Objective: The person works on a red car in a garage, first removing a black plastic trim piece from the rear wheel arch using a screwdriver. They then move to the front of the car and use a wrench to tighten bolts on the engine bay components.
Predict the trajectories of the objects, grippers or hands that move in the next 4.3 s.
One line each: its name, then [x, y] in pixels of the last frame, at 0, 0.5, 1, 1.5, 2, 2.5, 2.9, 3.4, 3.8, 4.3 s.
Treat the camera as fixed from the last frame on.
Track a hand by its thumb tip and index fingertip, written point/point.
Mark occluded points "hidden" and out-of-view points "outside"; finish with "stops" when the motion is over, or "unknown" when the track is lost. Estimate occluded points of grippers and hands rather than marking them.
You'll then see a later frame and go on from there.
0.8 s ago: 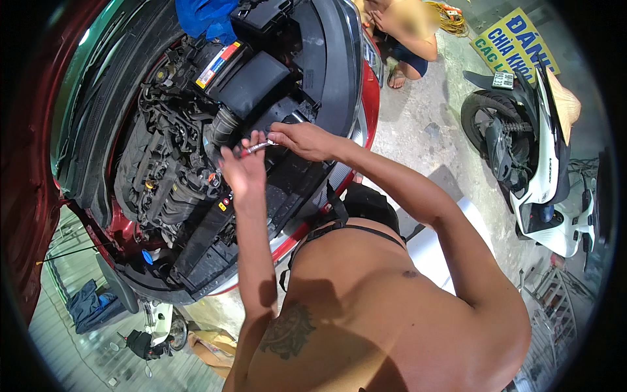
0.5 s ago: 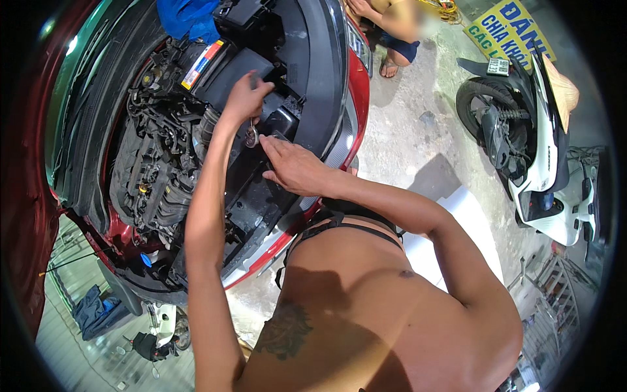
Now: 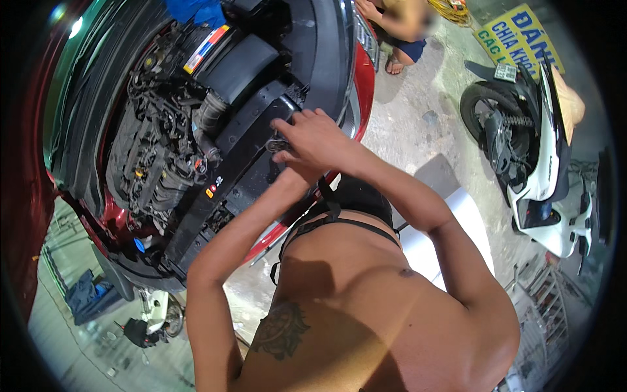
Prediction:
ratchet wrench with red and black handle: [281, 150] [316, 111] [294, 114] [273, 69] [329, 112] [239, 167] [226, 170] [200, 172] [220, 181] [242, 199]
left hand: [330, 149]/[332, 134] [293, 192]/[295, 176] [222, 241]/[216, 239] [229, 227]/[226, 227] [232, 226]/[228, 226] [236, 224]/[228, 224] [238, 223]/[229, 223] [240, 224]/[233, 223] [245, 182]/[226, 175] [250, 205]/[267, 197]
right hand: [284, 156]/[284, 127] [308, 121]/[308, 110] [290, 121]/[288, 115] [294, 91]/[288, 95] [293, 106]/[300, 111] [247, 196]/[246, 197] [242, 203]/[241, 206] [235, 198]/[235, 195] [221, 192]/[220, 174] [231, 207]/[220, 208]

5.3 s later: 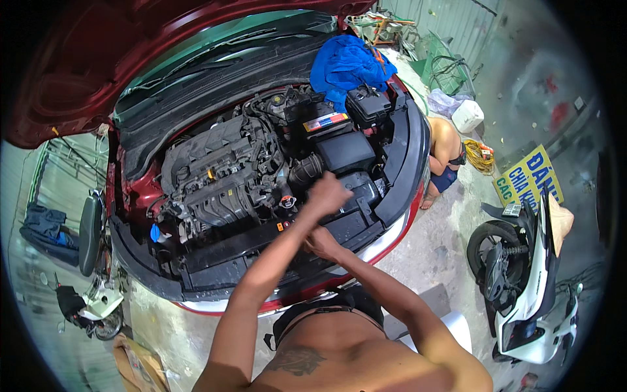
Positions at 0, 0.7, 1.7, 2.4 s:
ratchet wrench with red and black handle: [315, 220] [275, 230] [289, 244] [310, 255]
left hand: [349, 194]/[336, 191] [254, 223]/[252, 218] [266, 249]/[269, 258] [319, 266]/[315, 271]
right hand: [298, 238]/[293, 232] [295, 240]/[296, 237] [306, 240]/[303, 235] [305, 239]/[306, 236]

